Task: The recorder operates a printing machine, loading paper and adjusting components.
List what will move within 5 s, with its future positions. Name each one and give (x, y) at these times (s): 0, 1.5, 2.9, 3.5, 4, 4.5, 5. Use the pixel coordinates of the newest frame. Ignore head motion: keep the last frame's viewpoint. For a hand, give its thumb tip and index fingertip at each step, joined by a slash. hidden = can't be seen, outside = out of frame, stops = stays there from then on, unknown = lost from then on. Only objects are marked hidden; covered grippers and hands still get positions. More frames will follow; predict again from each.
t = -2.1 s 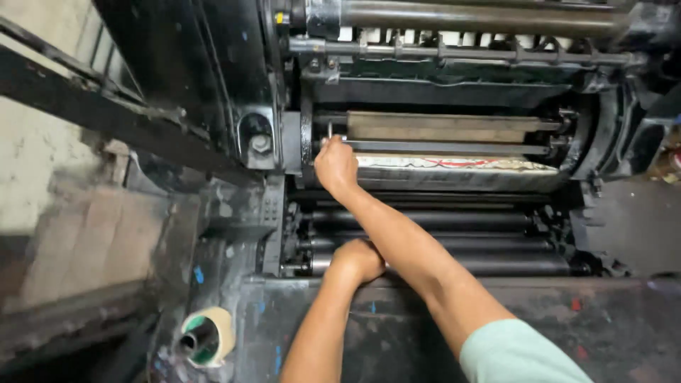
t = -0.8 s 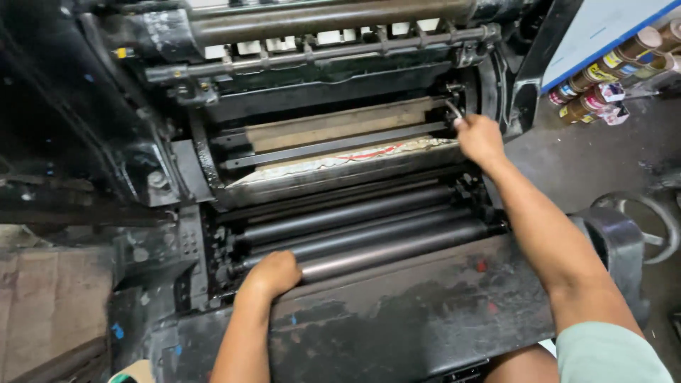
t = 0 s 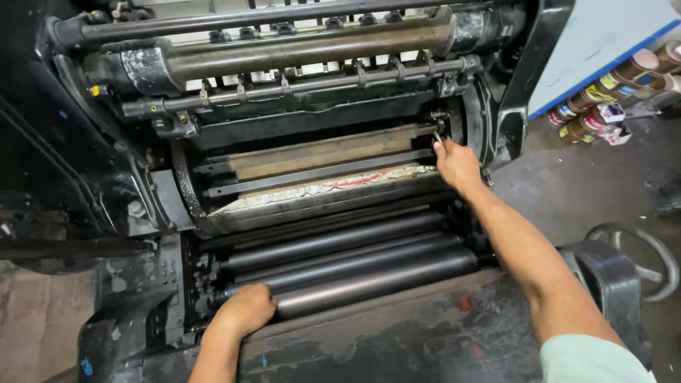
short metal pin tool: (438, 139) (631, 320) hidden hidden hidden hidden hidden
left hand: (271, 302)/(263, 304) (279, 295)/(267, 288) (274, 302)/(262, 300) (264, 298)/(263, 298) stops
right hand: (436, 144)/(442, 149) (623, 338)/(619, 339) (448, 216)/(472, 203) (410, 143)/(427, 132) (399, 147)/(407, 147) (407, 149)/(419, 141) (248, 169)/(255, 169)

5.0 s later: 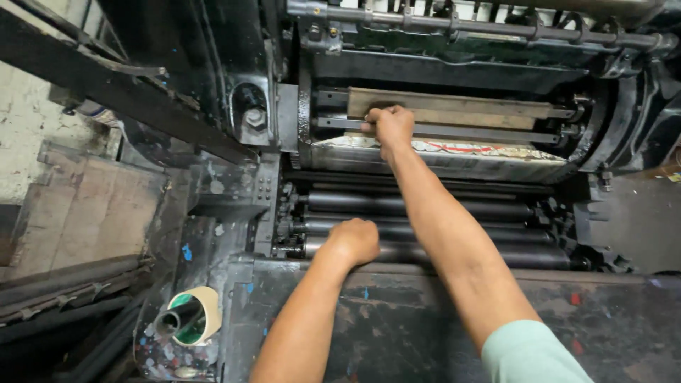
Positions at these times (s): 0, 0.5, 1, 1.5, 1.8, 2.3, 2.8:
left hand: (368, 243)/(366, 241) (372, 243)/(370, 242) (366, 250)/(358, 248) (373, 254)/(360, 250) (376, 257)/(360, 253) (394, 272)/(368, 276) (305, 247)/(290, 251)
right hand: (371, 114)/(378, 114) (377, 120)/(383, 117) (621, 320)/(629, 322) (606, 339)/(634, 357) (603, 356)/(633, 367) (611, 342)/(619, 354) (640, 367)/outside

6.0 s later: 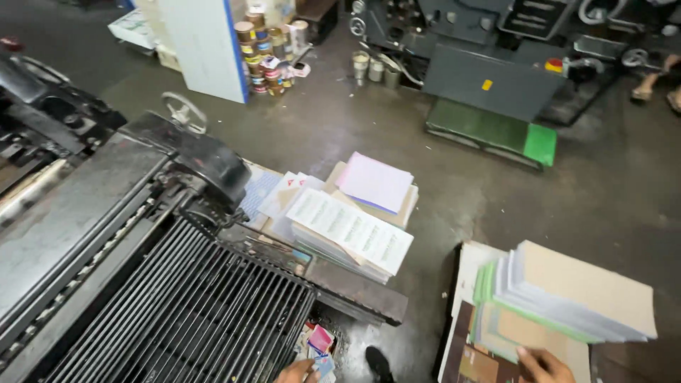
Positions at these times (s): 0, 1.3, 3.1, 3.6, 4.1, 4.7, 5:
left hand: (319, 373)/(315, 360) (447, 300)/(443, 292) (392, 147)/(388, 152) (304, 85)/(301, 92) (262, 80)/(259, 88) (124, 61)/(110, 59) (46, 129)/(30, 140)
right hand: (506, 339)/(505, 338) outside (425, 87)/(427, 87) unknown

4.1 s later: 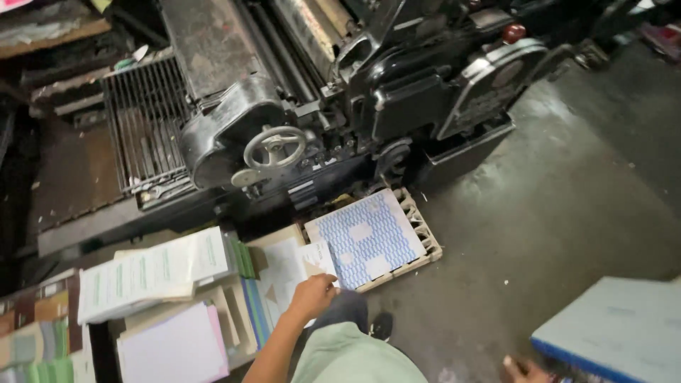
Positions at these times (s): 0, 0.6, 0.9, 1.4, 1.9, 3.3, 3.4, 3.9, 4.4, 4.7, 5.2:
left hand: (337, 293)/(335, 284) (271, 65)/(262, 45) (272, 6)/outside outside outside outside outside outside unknown

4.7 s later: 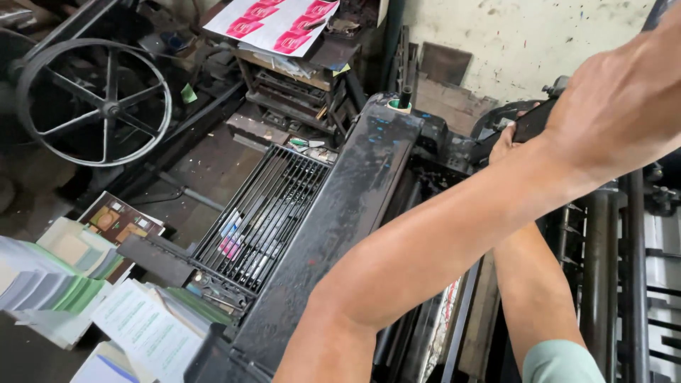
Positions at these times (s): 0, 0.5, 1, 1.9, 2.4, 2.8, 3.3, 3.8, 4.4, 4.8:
long hinged metal bar with brackets: (537, 119) (609, 151) (553, 169) (488, 241) (478, 229) (481, 231) (465, 224) (460, 207) (462, 213) (462, 213)
left hand: outside outside (554, 234)/(545, 191) (470, 298)/(471, 298) (464, 285)/(464, 287) (465, 294)/(464, 296) (455, 288)/(453, 286) (454, 290)/(445, 285) (245, 237)/(244, 243) (274, 245)/(260, 253)
right hand: (508, 133)/(538, 143) (563, 156)/(566, 169) (578, 229)/(595, 239) (491, 339)/(508, 354) (466, 324)/(483, 335) (463, 334)/(484, 340) (455, 328)/(475, 330) (428, 343)/(458, 347) (462, 365)/(475, 366) outside

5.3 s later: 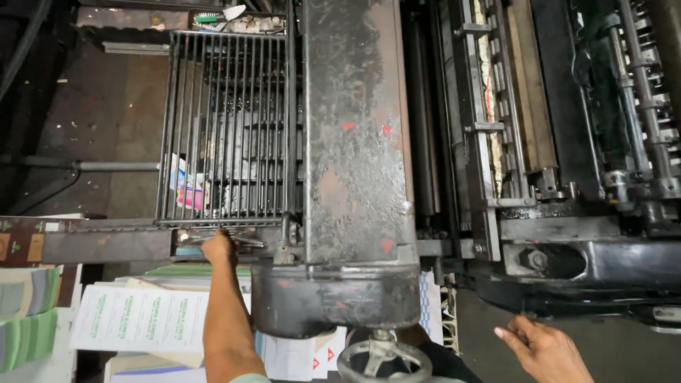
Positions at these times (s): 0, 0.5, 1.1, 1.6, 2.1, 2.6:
open-ended steel wrench: (236, 237) outside (476, 308) (482, 360) (489, 261) (472, 255)
left hand: (223, 229)/(227, 236) (309, 259)/(307, 250) (475, 292)/(471, 295) (456, 321)/(432, 312) (340, 253)/(328, 244) (343, 255)/(331, 245)
right hand: (500, 332)/(515, 332) (512, 331)/(512, 311) (527, 310)/(508, 278) (517, 312)/(493, 285) (490, 243)/(483, 232) (466, 231)/(470, 231)

